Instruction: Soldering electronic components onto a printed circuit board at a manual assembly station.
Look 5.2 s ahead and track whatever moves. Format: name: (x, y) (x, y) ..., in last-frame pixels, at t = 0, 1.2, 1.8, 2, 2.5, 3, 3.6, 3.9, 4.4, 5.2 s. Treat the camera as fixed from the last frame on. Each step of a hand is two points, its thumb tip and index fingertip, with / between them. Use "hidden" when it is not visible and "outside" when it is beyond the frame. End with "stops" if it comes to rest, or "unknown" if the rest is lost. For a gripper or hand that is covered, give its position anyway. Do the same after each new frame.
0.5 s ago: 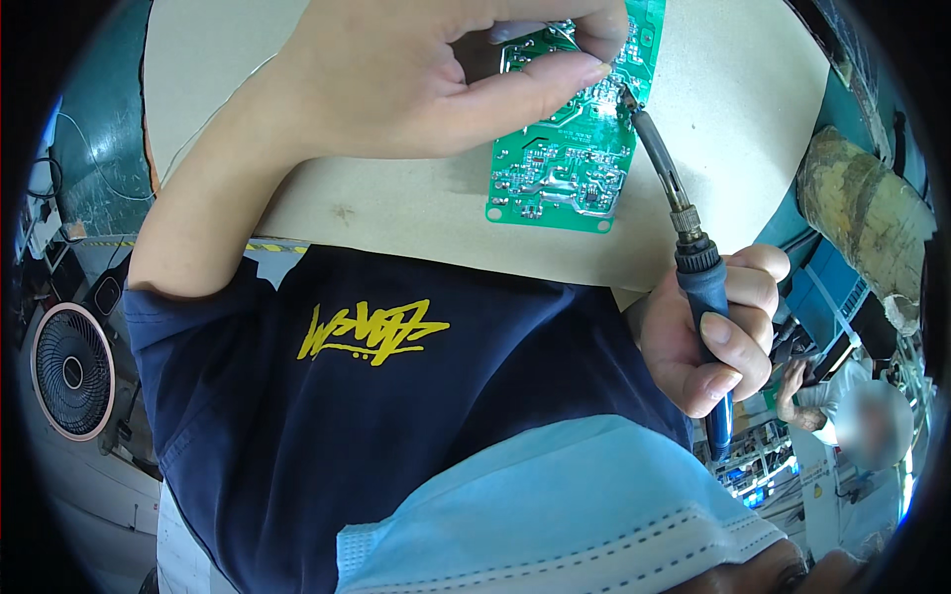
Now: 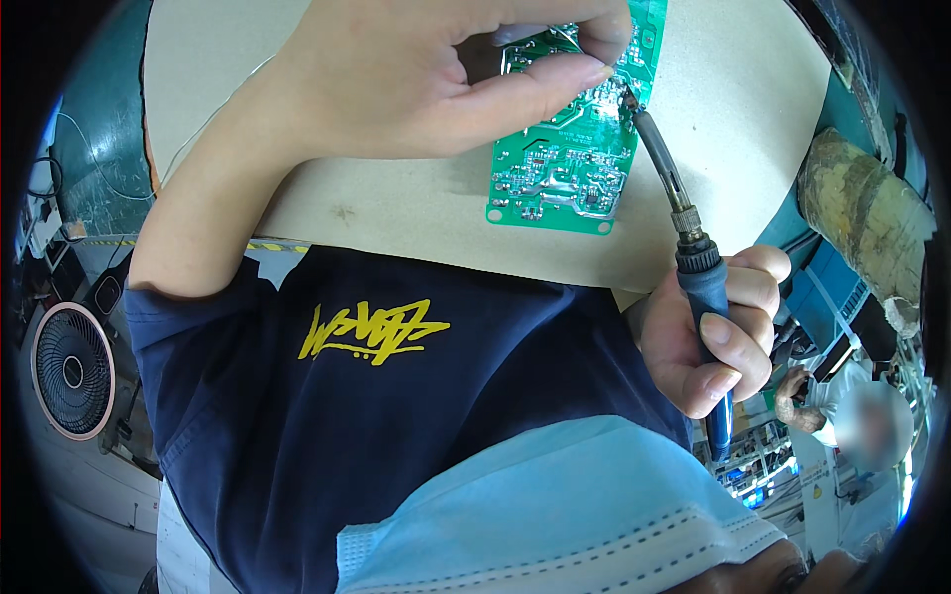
blue-handled soldering iron: (695, 260) (695, 264) (678, 265) (679, 266) (749, 174) (778, 219) (828, 259) (822, 273) (814, 254) (813, 205)
green printed circuit board: (572, 126) (572, 126) (572, 126) (572, 126) (572, 126) (577, 86) (661, 81) hidden hidden hidden
left hand: (570, 61)/(583, 58) (571, 57)/(576, 51) (568, 51)/(578, 46) (571, 46)/(582, 46) outside (528, 41)/outside (603, 121)/outside unknown
right hand: (712, 401)/(707, 321) (705, 396)/(697, 332) (665, 418)/(670, 339) (664, 430)/(669, 341) (653, 317)/(719, 210) (797, 321)/(818, 268) (815, 350)/(845, 303) (786, 372)/(824, 313) (787, 363)/(818, 301) (800, 309)/(817, 241)

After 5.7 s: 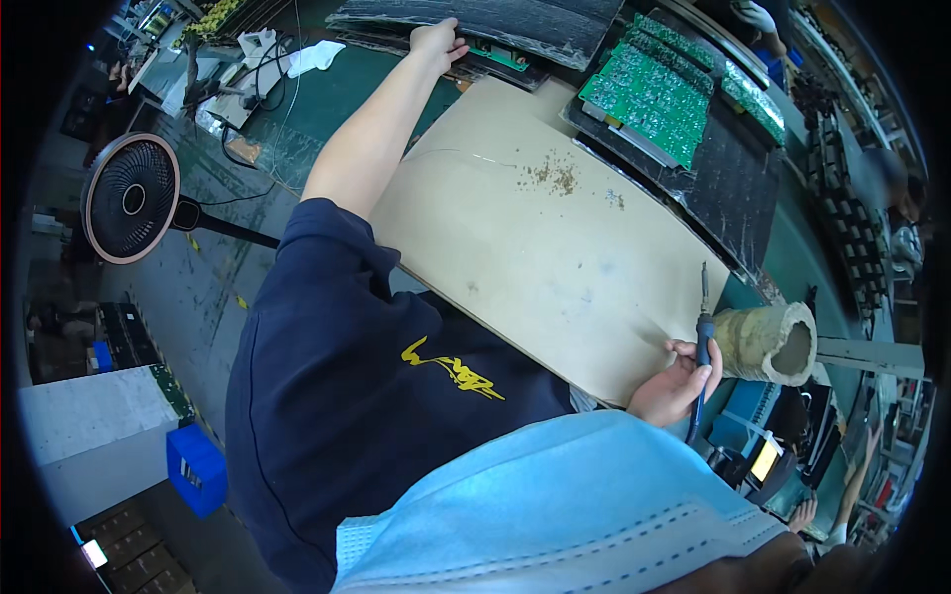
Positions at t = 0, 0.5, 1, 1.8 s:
blue-handled soldering iron: (704, 330) (710, 336) (718, 346) (697, 327)
black divider sheet: (498, 18) outside (366, 17) (79, 292)
left hand: (462, 23)/(457, 29) outside outside (44, 315)/(50, 285)

